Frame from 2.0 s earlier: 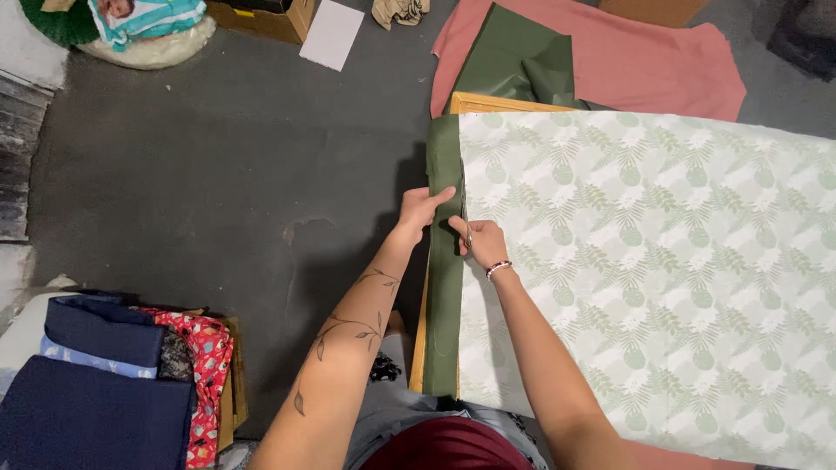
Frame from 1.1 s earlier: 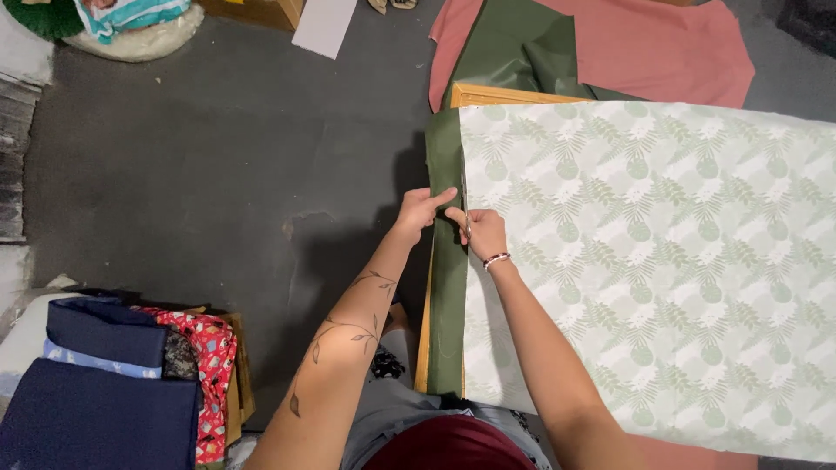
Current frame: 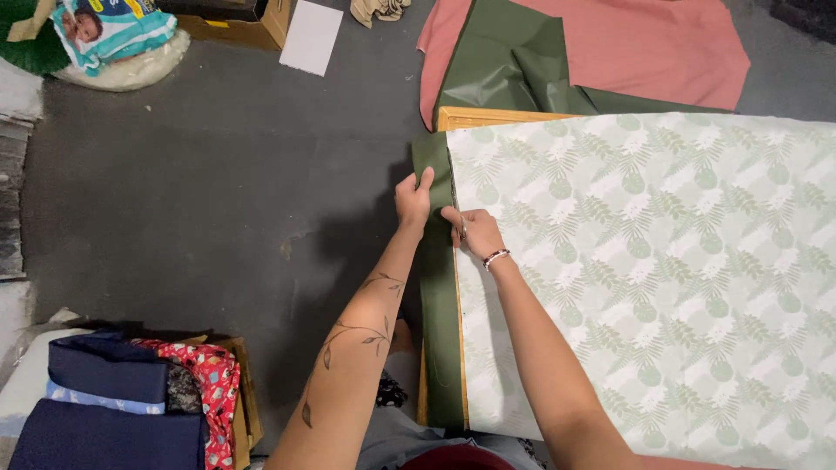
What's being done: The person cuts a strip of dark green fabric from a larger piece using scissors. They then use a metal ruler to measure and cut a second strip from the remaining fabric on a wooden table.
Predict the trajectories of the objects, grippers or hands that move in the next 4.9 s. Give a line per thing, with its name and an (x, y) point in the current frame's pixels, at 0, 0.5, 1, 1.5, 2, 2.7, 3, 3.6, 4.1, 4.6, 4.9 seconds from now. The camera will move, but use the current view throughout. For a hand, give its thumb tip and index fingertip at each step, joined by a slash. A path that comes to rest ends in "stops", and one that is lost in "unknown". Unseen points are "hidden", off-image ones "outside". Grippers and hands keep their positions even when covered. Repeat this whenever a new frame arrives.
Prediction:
metal scissors: (458, 209) (456, 210) (458, 192) (459, 184) (456, 185) (462, 184) (513, 174) (454, 175) (321, 159) (483, 31) outside
wide dark green fabric strip: (439, 277) (439, 276) (441, 276) (442, 276) (440, 274) (443, 282) (444, 271) (334, 262) (266, 135) (408, 32) outside
left hand: (429, 174)/(425, 178) (429, 171)/(427, 174) (430, 139)/(423, 156) (429, 144)/(420, 155) (429, 145)/(421, 156) (432, 146)/(417, 158) (435, 139)/(437, 147) (315, 267)/(325, 251) (259, 136)/(262, 107) (413, 27)/(405, 3) outside
right hand: (439, 209)/(449, 243) (433, 213)/(452, 243) (439, 193)/(449, 227) (438, 183)/(451, 215) (434, 185)/(452, 214) (439, 186)/(458, 213) (455, 199)/(471, 195) (445, 187)/(438, 205) (258, 180)/(290, 171) (412, 27)/(441, 37) outside

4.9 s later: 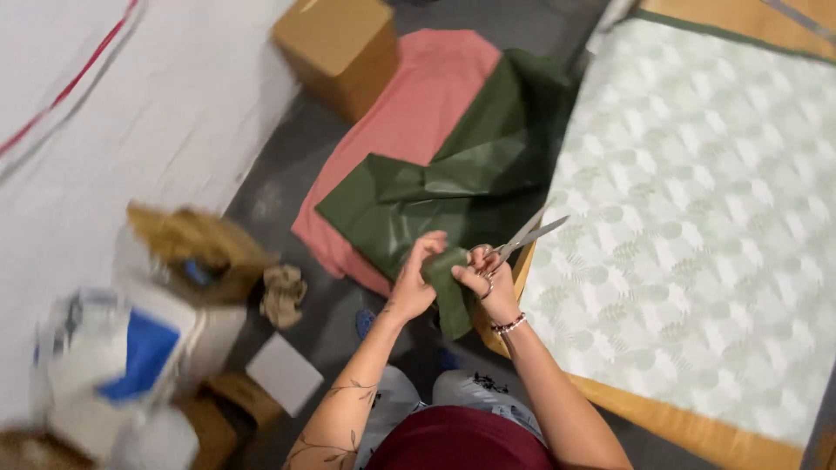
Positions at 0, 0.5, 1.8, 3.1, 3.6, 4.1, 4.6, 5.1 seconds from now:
metal scissors: (512, 245) (547, 224) (668, 35) (545, 7) outside outside outside outside
wide dark green fabric strip: (448, 281) (472, 220) outside hidden hidden hidden hidden hidden
narrow dark green fabric strip: (731, 34) (731, 34) (731, 34) (695, 37) (679, 37) (680, 27) (675, 29) (673, 29)
left hand: (443, 281)/(438, 255) (481, 217)/(491, 206) outside outside/(607, 13) outside/(605, 9) outside stops
right hand: (451, 269)/(477, 265) (511, 207)/(505, 221) (665, 23)/(663, 37) outside/(523, 7) outside outside outside outside

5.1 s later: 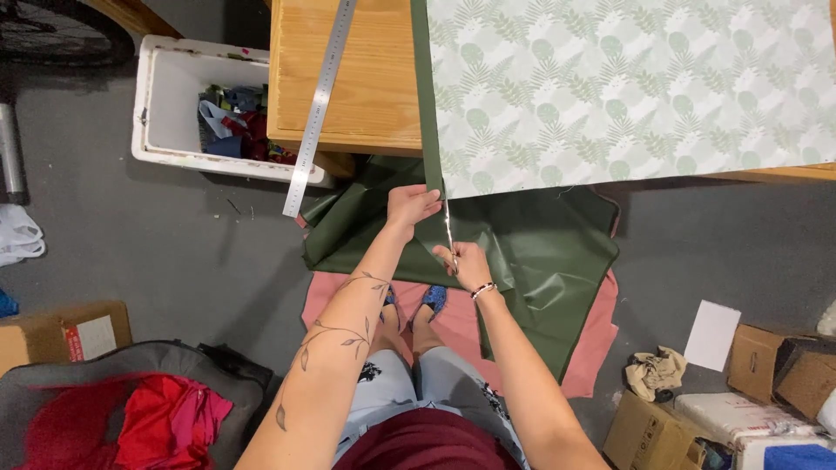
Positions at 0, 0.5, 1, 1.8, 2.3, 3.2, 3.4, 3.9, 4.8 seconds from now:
metal scissors: (448, 228) (448, 220) (449, 215) (448, 211) (448, 213) (447, 203) (448, 196) (449, 196) (448, 185)
left hand: (438, 191)/(422, 190) (438, 193)/(421, 192) (439, 197)/(421, 197) (436, 204)/(420, 203) (437, 209)/(421, 205) (433, 211)/(419, 209) (433, 218)/(421, 209) (433, 219)/(419, 213) (439, 234)/(426, 229)
right hand: (430, 247)/(448, 270) (428, 232)/(446, 257) (427, 221)/(445, 250) (428, 216)/(446, 243) (430, 222)/(449, 248) (429, 211)/(451, 238) (429, 203)/(448, 232) (431, 208)/(448, 235) (429, 190)/(449, 221)

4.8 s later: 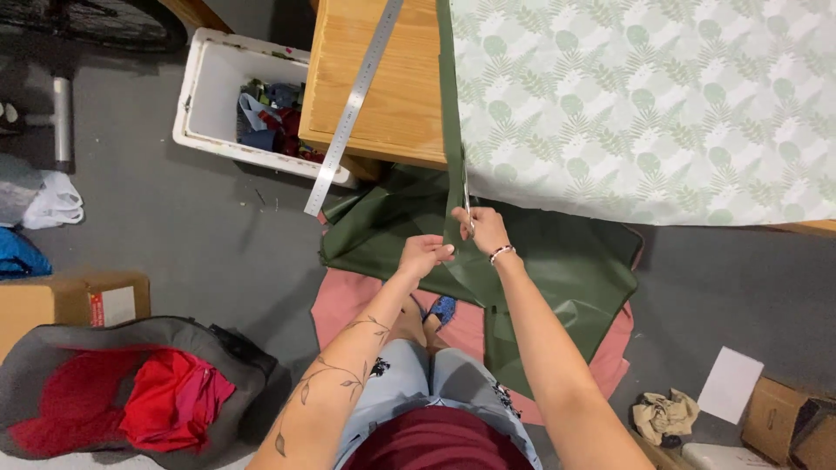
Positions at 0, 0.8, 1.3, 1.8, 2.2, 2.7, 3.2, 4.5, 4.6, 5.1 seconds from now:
metal scissors: (468, 202) (470, 195) (469, 181) (474, 194) (466, 167) (469, 165) (469, 178) stops
narrow dark green fabric strip: (451, 120) (450, 116) (447, 95) (447, 80) (445, 77) (446, 81) (445, 90) (439, 98) stops
left hand: (454, 249)/(442, 242) (457, 254)/(443, 243) (452, 131)/(436, 127) (450, 139)/(447, 144) (450, 141)/(447, 146) (449, 144)/(447, 148) (448, 152)/(447, 154) (450, 182)/(449, 182) (451, 186)/(449, 185) (451, 194)/(450, 192)
right hand: (449, 205)/(465, 238) (448, 200)/(469, 226) (453, 187)/(463, 225) (465, 207)/(476, 238) (452, 176)/(464, 210) (454, 167)/(464, 201) (449, 183)/(467, 212) (450, 186)/(469, 211) (449, 178)/(467, 207) (449, 185)/(471, 210)

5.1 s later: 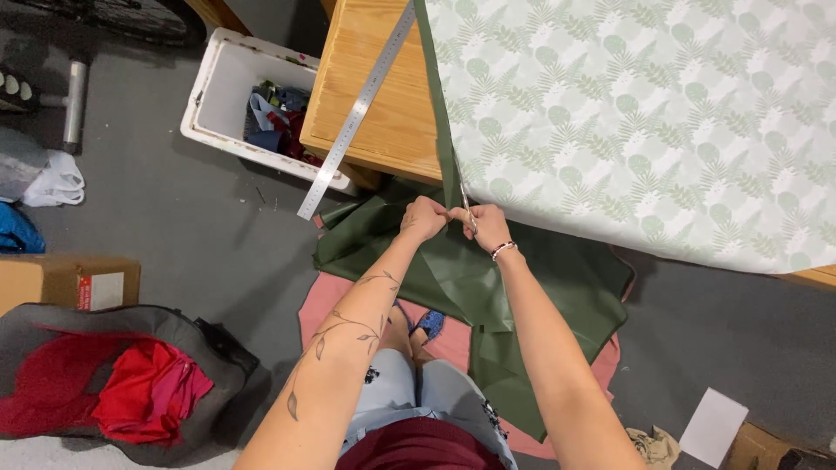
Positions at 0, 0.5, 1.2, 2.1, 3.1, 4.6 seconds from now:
metal scissors: (466, 204) (465, 196) (465, 193) (473, 179) (471, 175) (462, 167)
left hand: (449, 217)/(448, 215) (449, 222)/(449, 219) (456, 232)/(452, 233) (451, 157)/(442, 154) (458, 172)/(450, 172) (450, 189)/(448, 189)
right hand: (448, 209)/(467, 234) (451, 205)/(465, 236) (447, 196)/(463, 225) (469, 185)/(479, 221) (457, 187)/(477, 212) (458, 175)/(472, 209)

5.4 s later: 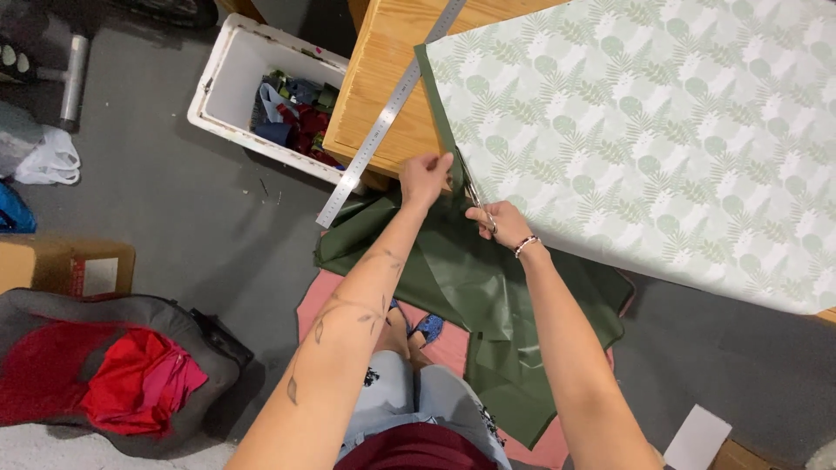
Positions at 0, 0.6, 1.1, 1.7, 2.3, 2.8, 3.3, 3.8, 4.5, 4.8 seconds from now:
metal scissors: (475, 198) (477, 201) (468, 200) (454, 205) (450, 204) (450, 200) (448, 199) (438, 179) stops
narrow dark green fabric strip: (445, 136) (445, 133) (436, 141) (422, 152) (420, 156) (419, 155) (419, 155) (413, 147) (406, 135) (407, 134)
left hand: (454, 158)/(446, 161) (452, 155)/(443, 154) (447, 169)/(437, 167) (436, 183)/(427, 182) (435, 189)/(427, 188) (435, 193)/(430, 193) (432, 195)/(428, 196) (430, 199)/(430, 196) (410, 138)/(402, 145) (411, 149)/(406, 149)
right hand: (463, 209)/(484, 233) (462, 216)/(486, 235) (456, 214)/(481, 236) (439, 223)/(469, 243) (434, 217)/(463, 238) (433, 211)/(463, 231) (433, 212)/(460, 236) (419, 187)/(446, 212) (421, 188)/(450, 210) (422, 184)/(449, 206)

